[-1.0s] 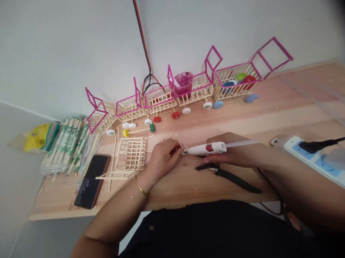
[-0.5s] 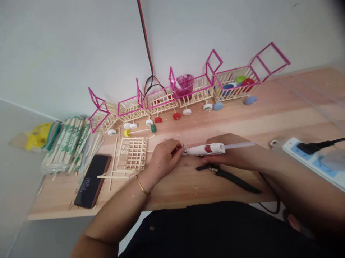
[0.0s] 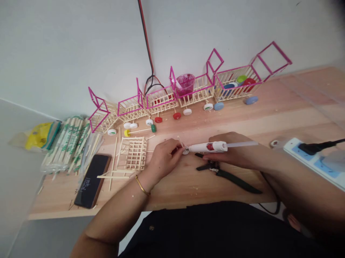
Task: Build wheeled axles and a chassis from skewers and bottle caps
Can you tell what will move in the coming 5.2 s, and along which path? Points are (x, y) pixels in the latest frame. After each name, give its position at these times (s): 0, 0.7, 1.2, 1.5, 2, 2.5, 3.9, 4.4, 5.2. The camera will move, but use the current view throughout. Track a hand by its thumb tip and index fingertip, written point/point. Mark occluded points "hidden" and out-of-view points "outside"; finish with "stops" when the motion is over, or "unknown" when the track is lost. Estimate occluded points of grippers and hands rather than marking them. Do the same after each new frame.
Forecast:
white hot glue gun: (210, 148) (208, 148) (207, 148) (207, 148) (214, 134) (214, 133) (218, 130) stops
right hand: (204, 156)/(217, 154) (204, 156)/(215, 154) (203, 156)/(214, 153) (203, 157)/(213, 154) (213, 144)/(217, 137) (217, 143)/(219, 133) (188, 149)/(186, 148) (186, 149)/(187, 150) (191, 150)/(186, 142)

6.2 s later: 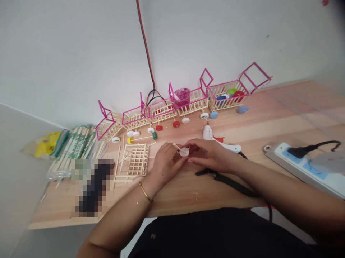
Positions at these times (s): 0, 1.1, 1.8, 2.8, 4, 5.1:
white bottle cap: (184, 152) (188, 155) stops
short wooden skewer: (178, 148) (174, 150) (179, 152) (182, 155) (184, 155) (182, 153)
left hand: (188, 158)/(185, 149) (188, 158)/(186, 151) (187, 158)/(188, 157) stops
right hand: (189, 162)/(184, 149) (190, 161)/(183, 152) (191, 165)/(183, 156) (191, 164)/(185, 158) (189, 162)/(188, 161) (188, 161)/(183, 156)

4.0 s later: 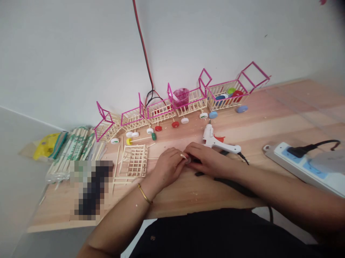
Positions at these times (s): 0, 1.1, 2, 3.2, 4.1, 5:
short wooden skewer: (183, 156) (181, 154) (184, 157) (190, 152) (192, 151) (193, 151)
right hand: (188, 163)/(187, 161) (188, 162)/(183, 156) (189, 162)/(184, 157) (190, 157)/(187, 156) (189, 154)/(190, 156) (189, 155)/(191, 155)

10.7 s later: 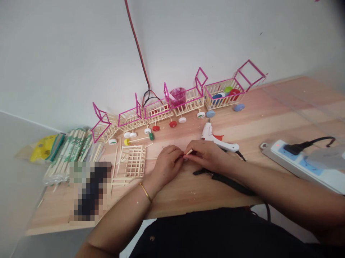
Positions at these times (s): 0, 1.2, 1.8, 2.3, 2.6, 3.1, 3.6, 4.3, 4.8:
white bottle cap: hidden hidden hidden hidden (183, 154) (183, 150) (178, 147) (172, 144) (171, 140)
short wooden skewer: (189, 153) (189, 151) (187, 150) (187, 150) (188, 148) (196, 141) (196, 140) (193, 140) (182, 149)
left hand: (185, 156)/(186, 158) (185, 156)/(185, 159) (184, 156)/(185, 160) (184, 156)/(186, 158) (186, 157)/(185, 151) (185, 156)/(182, 145) (179, 152)/(179, 143) (175, 149)/(172, 138) (172, 147)/(170, 138)
right hand: (185, 156)/(187, 156) (185, 156)/(187, 156) (184, 155)/(188, 156) (184, 160)/(186, 156) (186, 155)/(186, 155) (189, 148)/(188, 148) (191, 146)/(190, 143) (193, 142)/(194, 141) (188, 159)/(184, 157)

